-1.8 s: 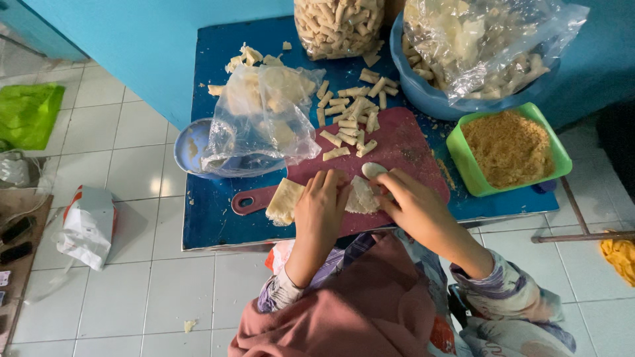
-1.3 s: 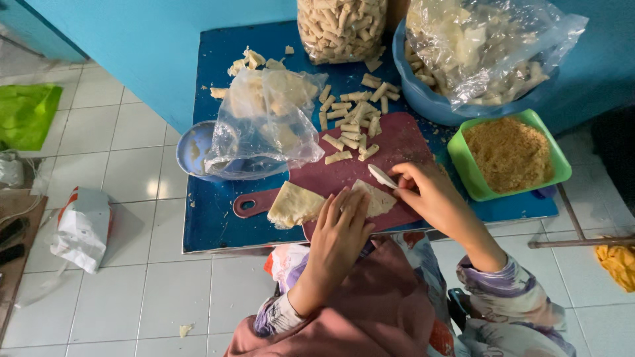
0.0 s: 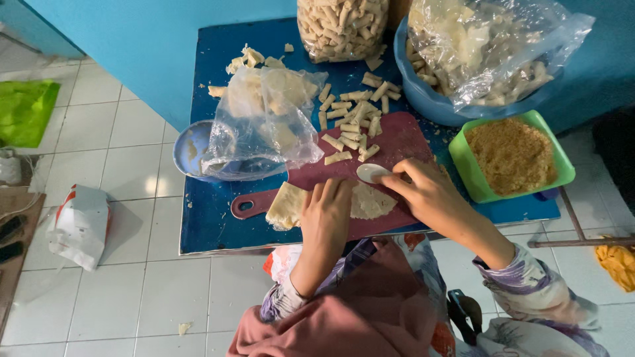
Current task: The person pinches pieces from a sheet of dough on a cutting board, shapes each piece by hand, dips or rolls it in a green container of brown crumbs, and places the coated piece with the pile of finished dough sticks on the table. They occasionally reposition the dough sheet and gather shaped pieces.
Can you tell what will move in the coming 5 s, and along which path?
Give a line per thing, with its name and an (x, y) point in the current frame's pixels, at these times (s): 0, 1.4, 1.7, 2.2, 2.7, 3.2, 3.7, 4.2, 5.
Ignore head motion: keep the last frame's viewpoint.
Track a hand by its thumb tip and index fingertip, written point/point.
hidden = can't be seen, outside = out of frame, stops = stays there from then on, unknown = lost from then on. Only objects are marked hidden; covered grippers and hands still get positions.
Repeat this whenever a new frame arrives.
white plastic spoon: (375, 175) (404, 166) (405, 165) (363, 182) (363, 181) (367, 184) (364, 175) (395, 165) (399, 169)
left hand: (350, 198)/(352, 183) (352, 208)/(355, 195) (350, 216)/(358, 195) (353, 226)/(361, 200) (353, 225)/(361, 199) (353, 224)/(361, 200) (354, 224)/(361, 199) (354, 224)/(361, 199) (342, 215)/(339, 204)
right hand: (407, 189)/(380, 179) (423, 189)/(414, 179) (422, 182)/(418, 170) (390, 187)/(367, 180) (385, 189)/(371, 184) (382, 183)/(378, 181) (386, 184)/(375, 173) (410, 184)/(407, 180) (486, 172)/(489, 161)

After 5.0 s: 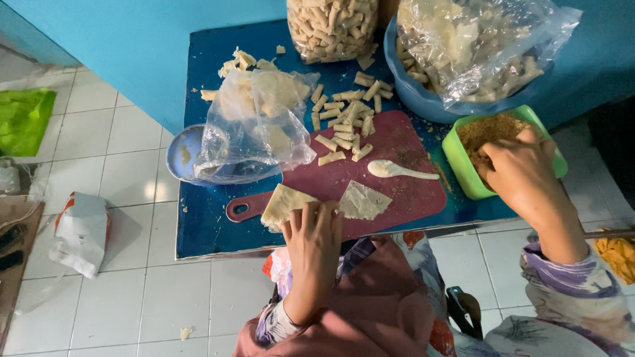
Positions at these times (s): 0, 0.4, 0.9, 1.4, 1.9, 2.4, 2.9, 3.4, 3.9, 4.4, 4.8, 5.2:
thin dough wrapper: (364, 201) (364, 201) (352, 203) (347, 199) (361, 203) (358, 201) (354, 200) (352, 193) stops
left hand: (338, 215)/(334, 204) (343, 214)/(336, 210) (341, 210)/(332, 201) (354, 217)/(336, 198) (348, 212)/(337, 195) (351, 215)/(353, 203) (354, 222)/(346, 210) (348, 207)/(344, 204) (348, 203)/(345, 197) (349, 203)/(346, 197) (347, 198)/(345, 180) (345, 198)/(343, 185)
right hand: (481, 168)/(484, 156) (496, 157)/(498, 156) (363, 201)/(365, 195) (361, 214)/(350, 203) (384, 202)/(384, 192) (371, 210)/(375, 197) (374, 217)/(360, 206) (362, 211)/(359, 203) (367, 205)/(362, 195) (366, 205)/(362, 194) (367, 199)/(361, 185) (366, 200)/(358, 184)

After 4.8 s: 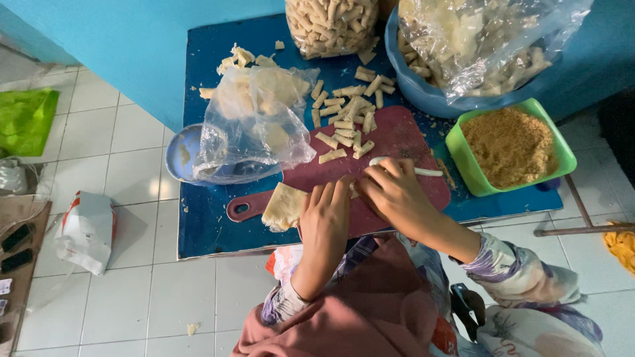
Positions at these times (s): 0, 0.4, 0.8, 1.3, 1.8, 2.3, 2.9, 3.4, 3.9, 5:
white plastic spoon: (381, 161) (381, 161) (381, 161) (381, 161) (381, 161) (381, 161) (381, 161) (381, 161) (381, 161) (363, 175)
stack of dough sheets: (284, 206) (284, 206) (284, 206) (284, 206) (295, 206) (296, 205) (298, 210) (305, 204) (290, 210) (289, 209)
thin dough wrapper: hidden hidden hidden hidden hidden hidden (299, 193) (302, 195) (211, 199) (367, 198)
left hand: (349, 197)/(348, 178) (347, 196)/(345, 182) (341, 202)/(342, 174) (270, 211)/(272, 189) (303, 211)/(300, 207) (291, 200)/(288, 199) (296, 196)/(289, 185) (302, 202)/(291, 190) (192, 193)/(180, 191) (359, 220)/(364, 203)
right hand: (370, 197)/(363, 182) (369, 197)/(361, 182) (365, 194)/(357, 179) (356, 187)/(351, 173) (355, 169)/(335, 154) (332, 220)/(312, 204) (329, 211)/(310, 199) (337, 219)/(318, 204) (331, 219)/(316, 207) (390, 196)/(371, 179)

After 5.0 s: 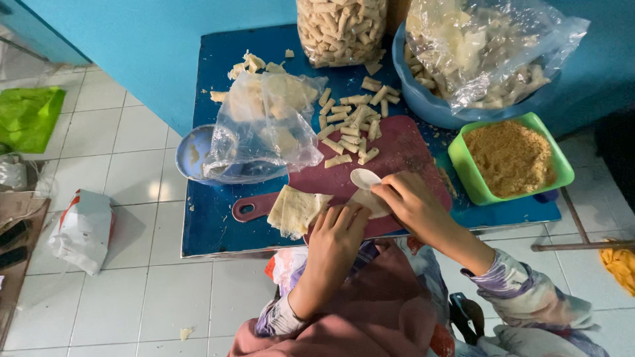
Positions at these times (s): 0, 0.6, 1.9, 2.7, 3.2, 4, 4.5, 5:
white plastic spoon: (368, 179) (402, 162) (403, 172) stops
thin dough wrapper: (370, 203) (373, 203) (373, 203) (353, 204) (360, 205) stops
left hand: (361, 225)/(366, 208) (363, 228)/(367, 213) (350, 212)/(346, 204) (358, 223)/(339, 195) (356, 220)/(343, 198) (348, 213)/(340, 199) (353, 217)/(354, 210) (355, 216)/(352, 206)
right hand: (391, 203)/(374, 186) (416, 182)/(406, 171) (489, 158)/(488, 155) (362, 222)/(355, 209) (379, 211)/(375, 201) (371, 217)/(370, 208) (380, 209)/(386, 200) (373, 216)/(370, 204)

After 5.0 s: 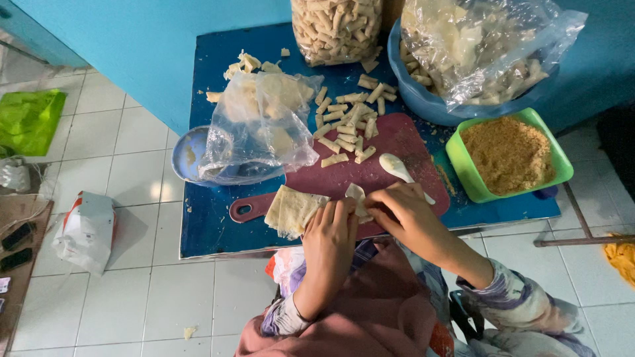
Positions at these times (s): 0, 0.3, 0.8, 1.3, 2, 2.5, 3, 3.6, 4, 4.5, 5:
white plastic spoon: (401, 173) (401, 173) (401, 173) (401, 173) (401, 173) (401, 173) (401, 173) (401, 173) (401, 173) (392, 166) (386, 173)
thin dough wrapper: (357, 201) (355, 200) (354, 198) (355, 195) (352, 191) (353, 188) (346, 186) hidden hidden hidden hidden
thin dough wrapper: hidden hidden hidden hidden hidden hidden hidden hidden (307, 207) (364, 198) (369, 201)
left hand: (353, 214)/(349, 205) (356, 217)/(353, 209) (350, 214)/(347, 210) (348, 205)/(346, 198) (349, 208)/(350, 198) (349, 204)/(346, 187) (328, 210)/(334, 178) (314, 218)/(304, 211) (287, 212)/(282, 203) (347, 228)/(349, 204) (363, 230)/(364, 213)
right hand: (371, 215)/(367, 202) (376, 223)/(364, 206) (366, 219)/(365, 207) (373, 213)/(361, 200) (371, 207)/(361, 191) (366, 209)/(359, 192) (366, 203)/(355, 181) (344, 165)/(340, 153) (331, 206)/(334, 199) (395, 196)/(400, 179) (405, 186)/(404, 174)

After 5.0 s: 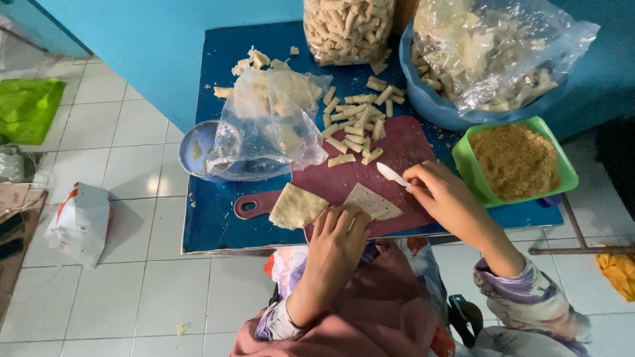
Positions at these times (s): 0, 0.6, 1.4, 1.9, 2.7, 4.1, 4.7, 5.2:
white plastic spoon: (393, 176) (363, 183) (387, 181) (407, 180) stops
thin dough wrapper: (374, 203) (361, 204) (373, 205) (371, 206) (371, 206) (368, 206) (359, 200) (359, 200)
left hand: (367, 231)/(368, 215) (366, 234)/(367, 216) (366, 233)/(367, 217) (364, 232)/(365, 215) (347, 221)/(339, 217) (351, 222)/(351, 210) (359, 220)/(357, 210) (355, 227)/(353, 211)
right hand: (410, 189)/(409, 177) (386, 205)/(371, 186) (406, 190)/(398, 176) (476, 169)/(486, 166) (499, 167)/(500, 167) (389, 214)/(393, 204) (371, 213)/(369, 202) (375, 235)/(363, 212)

